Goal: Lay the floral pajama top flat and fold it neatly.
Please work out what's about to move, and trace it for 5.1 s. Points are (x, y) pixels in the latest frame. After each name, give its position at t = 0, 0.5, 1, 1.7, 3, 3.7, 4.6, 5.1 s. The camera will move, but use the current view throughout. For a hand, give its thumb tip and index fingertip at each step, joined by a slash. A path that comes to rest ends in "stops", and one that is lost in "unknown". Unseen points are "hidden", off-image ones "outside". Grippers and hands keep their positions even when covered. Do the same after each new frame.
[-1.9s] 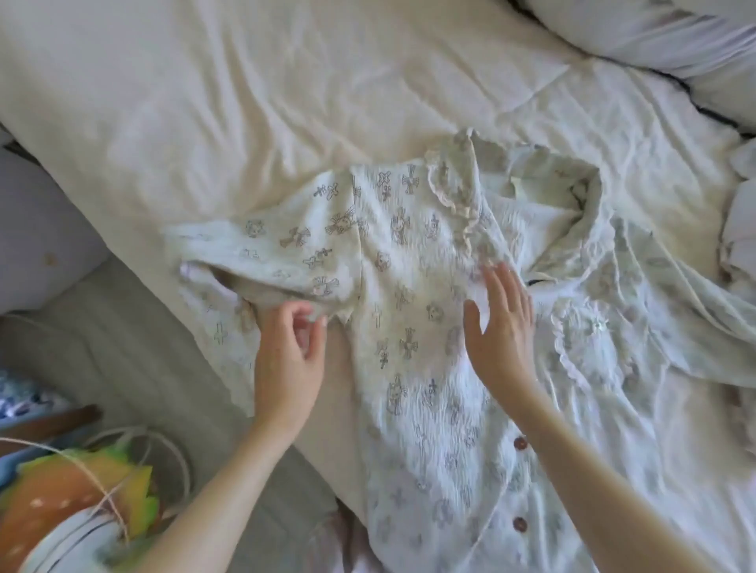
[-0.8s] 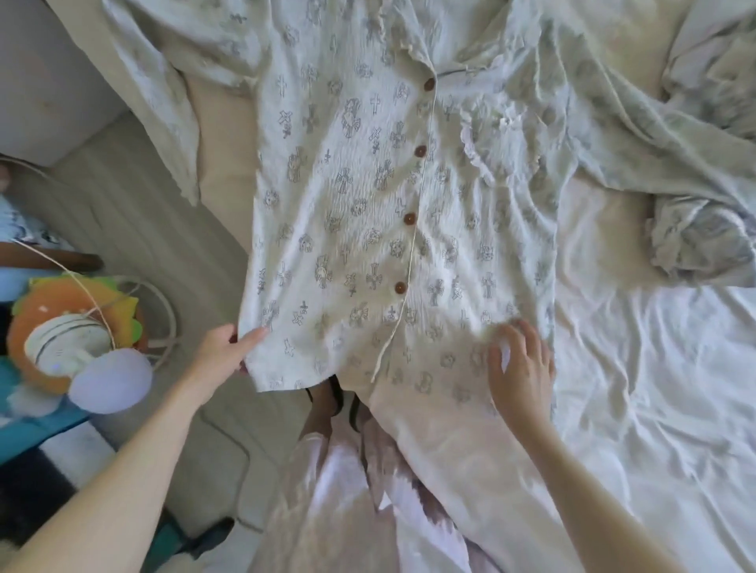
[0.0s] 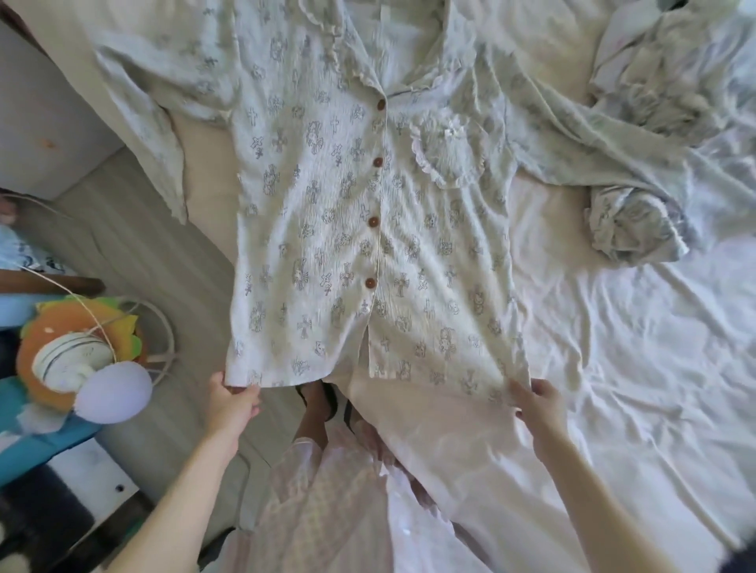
floral pajama top: (376, 195) (383, 192) (381, 192) (425, 185) (398, 174) (377, 162) (394, 164) (398, 166)
left hand: (256, 384)/(237, 373) (418, 299)/(428, 257) (429, 315)/(425, 264) (432, 233)/(431, 243) (428, 214)/(421, 208) (390, 100)/(396, 102) (503, 51)/(507, 50) (457, 78)/(452, 78)
right hand: (511, 377)/(513, 385) (626, 254)/(626, 271) (685, 194)/(680, 218) (503, 271)/(494, 259) (505, 192)/(489, 209) (493, 153)/(483, 162) (534, 151)/(521, 148) (493, 172)/(485, 175)

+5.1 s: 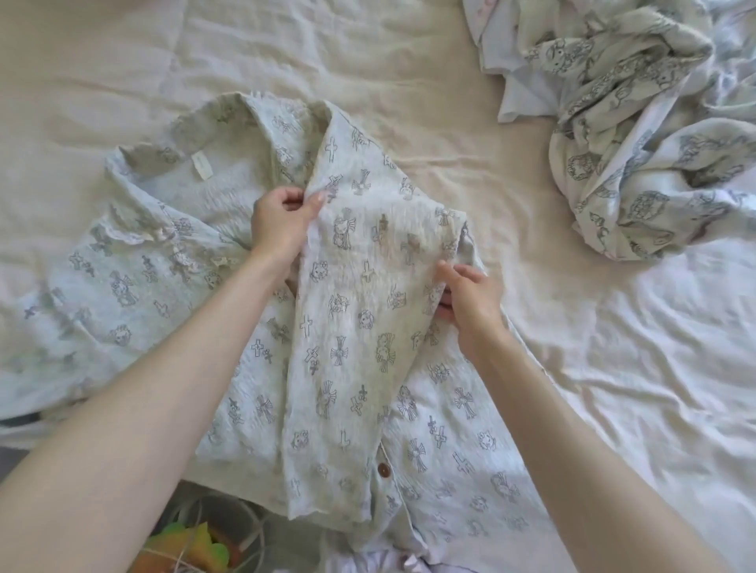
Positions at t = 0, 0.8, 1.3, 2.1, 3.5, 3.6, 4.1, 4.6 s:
floral pajama top: (325, 343) (305, 377) (306, 407) (267, 418) (309, 384) (321, 370) (319, 390) (324, 365)
left hand: (324, 190)/(317, 195) (302, 469)/(300, 470) (274, 500)/(277, 508) (91, 487)/(80, 472) (325, 458)/(303, 401) (314, 465)/(279, 421) (389, 484)/(389, 482) (343, 515)/(364, 441)
right hand: (435, 264)/(428, 272) (328, 463)/(351, 481) (333, 498)/(339, 504) (169, 455)/(163, 405) (378, 436)/(381, 424) (390, 434)/(395, 417) (451, 455)/(431, 454) (454, 436)/(451, 438)

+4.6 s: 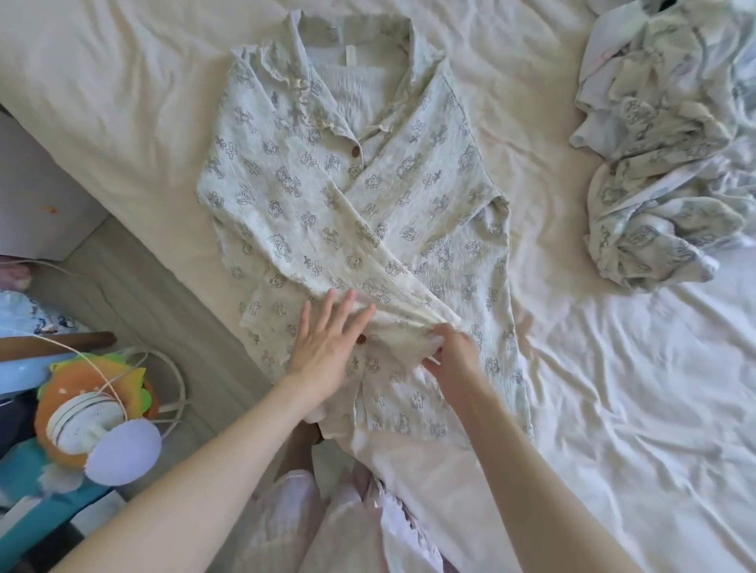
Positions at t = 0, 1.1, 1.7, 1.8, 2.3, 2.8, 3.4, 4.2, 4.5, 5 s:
floral pajama top: (360, 236) (365, 226) (331, 216) (328, 216) (335, 216) (347, 229) (350, 232) (352, 222) (348, 213) (355, 234)
left hand: (319, 346)/(369, 291) (238, 207)/(243, 211) (222, 190)/(221, 193) (203, 192)/(204, 194) (202, 175)/(201, 183) (243, 99)/(248, 89) (327, 68)/(324, 42) outside (293, 72)/(285, 30) (304, 251)/(307, 214)
right hand: (430, 331)/(426, 333) (293, 105)/(302, 99) (230, 67)/(244, 77) (215, 56)/(229, 67) (230, 72)/(233, 87) (413, 42)/(415, 41) (445, 36)/(446, 44) (400, 1)/(408, 12) (388, 71)/(400, 45) (365, 245)/(380, 212)

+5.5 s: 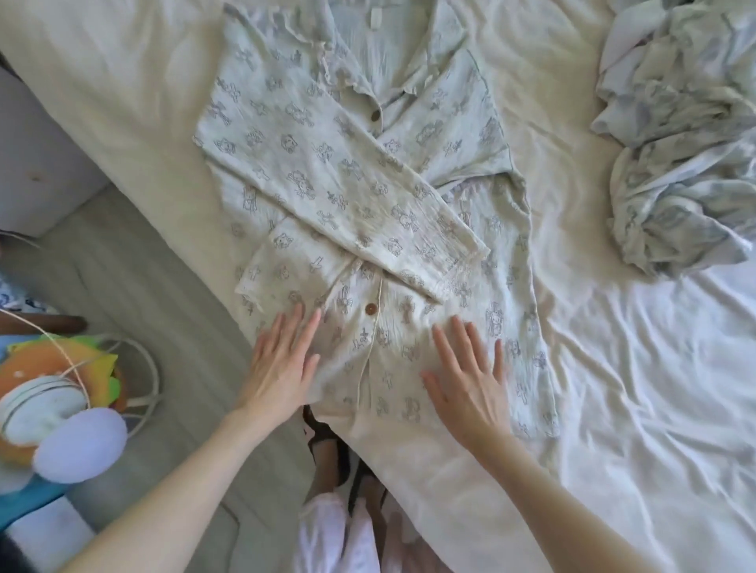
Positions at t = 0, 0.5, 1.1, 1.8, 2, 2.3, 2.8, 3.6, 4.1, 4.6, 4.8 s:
floral pajama top: (376, 213) (376, 226) (383, 237) (369, 234) (373, 230) (376, 201) (372, 69) (363, 100) (363, 92) (365, 99) (365, 113)
left hand: (316, 350)/(307, 303) (361, 394)/(353, 397) (271, 324)/(234, 316) (219, 410)/(222, 400) (208, 379)/(211, 371) (165, 228)/(175, 235) outside (213, 106)/(211, 119) (190, 129)/(195, 141) (212, 35)/(200, 47) outside/(207, 9)
right hand: (425, 370)/(436, 326) (439, 435)/(447, 387) (532, 414)/(549, 428) (533, 418)/(532, 420) (579, 395)/(564, 383) (613, 245)/(602, 255) outside (510, 145)/(515, 162) (519, 177)/(525, 173) (511, 67)/(502, 113) (501, 21)/(500, 63)

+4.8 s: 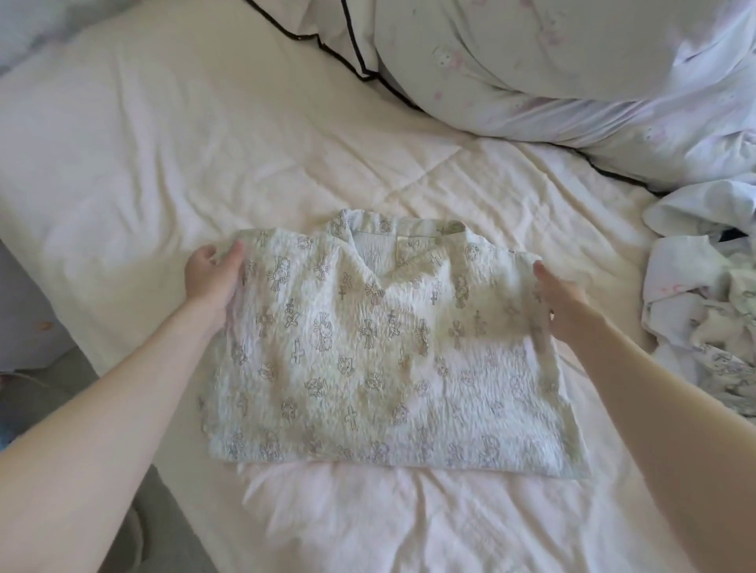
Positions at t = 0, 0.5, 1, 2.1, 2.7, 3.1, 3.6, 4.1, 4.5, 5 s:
floral pajama top: (387, 352) (391, 333) (390, 333) (393, 341) (475, 324) (487, 332) (484, 337) (490, 342) (497, 491) (490, 415)
left hand: (241, 240)/(228, 247) (183, 208)/(187, 211) (324, 302)/(318, 262) (231, 417)/(239, 434) (531, 360)/(529, 348) (444, 452)/(469, 392) (416, 477)/(443, 417) (405, 448)/(440, 403) outside/(454, 566) (428, 336)/(409, 335)
right hand: (535, 261)/(532, 286) (574, 225)/(571, 228) (463, 297)/(476, 265) (371, 450)/(365, 413) (599, 381)/(551, 369) (563, 408)/(556, 416) (572, 430)/(563, 434) (563, 438)/(564, 441) outside (595, 381)/(590, 372)

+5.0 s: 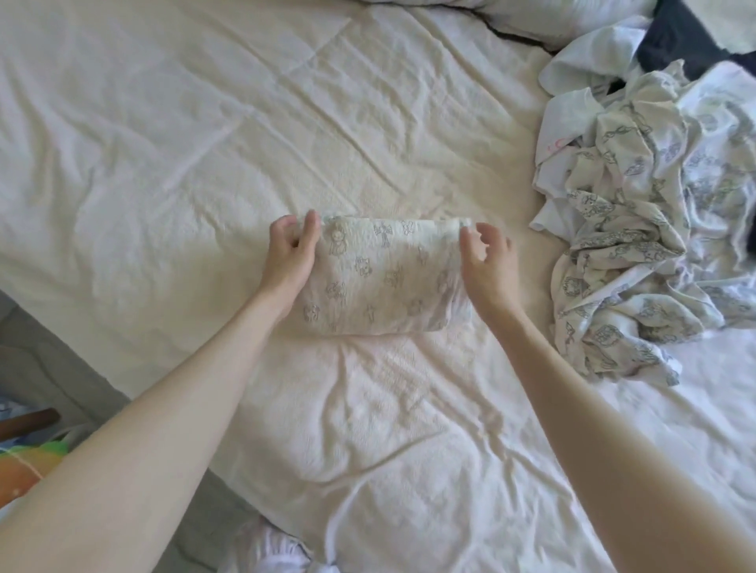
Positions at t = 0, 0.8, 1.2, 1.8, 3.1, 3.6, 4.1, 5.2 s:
floral pajama top: (384, 275) (375, 269) (379, 269) (385, 272) (372, 415) outside outside outside
left hand: (315, 210)/(308, 217) (329, 228)/(296, 226) (363, 261)/(353, 223) (363, 267)/(354, 227) (295, 378)/(286, 367) outside outside outside
right hand: (465, 227)/(470, 226) (384, 261)/(393, 225) (391, 269)/(400, 234) (420, 275)/(430, 242) (465, 402)/(462, 388) outside outside outside

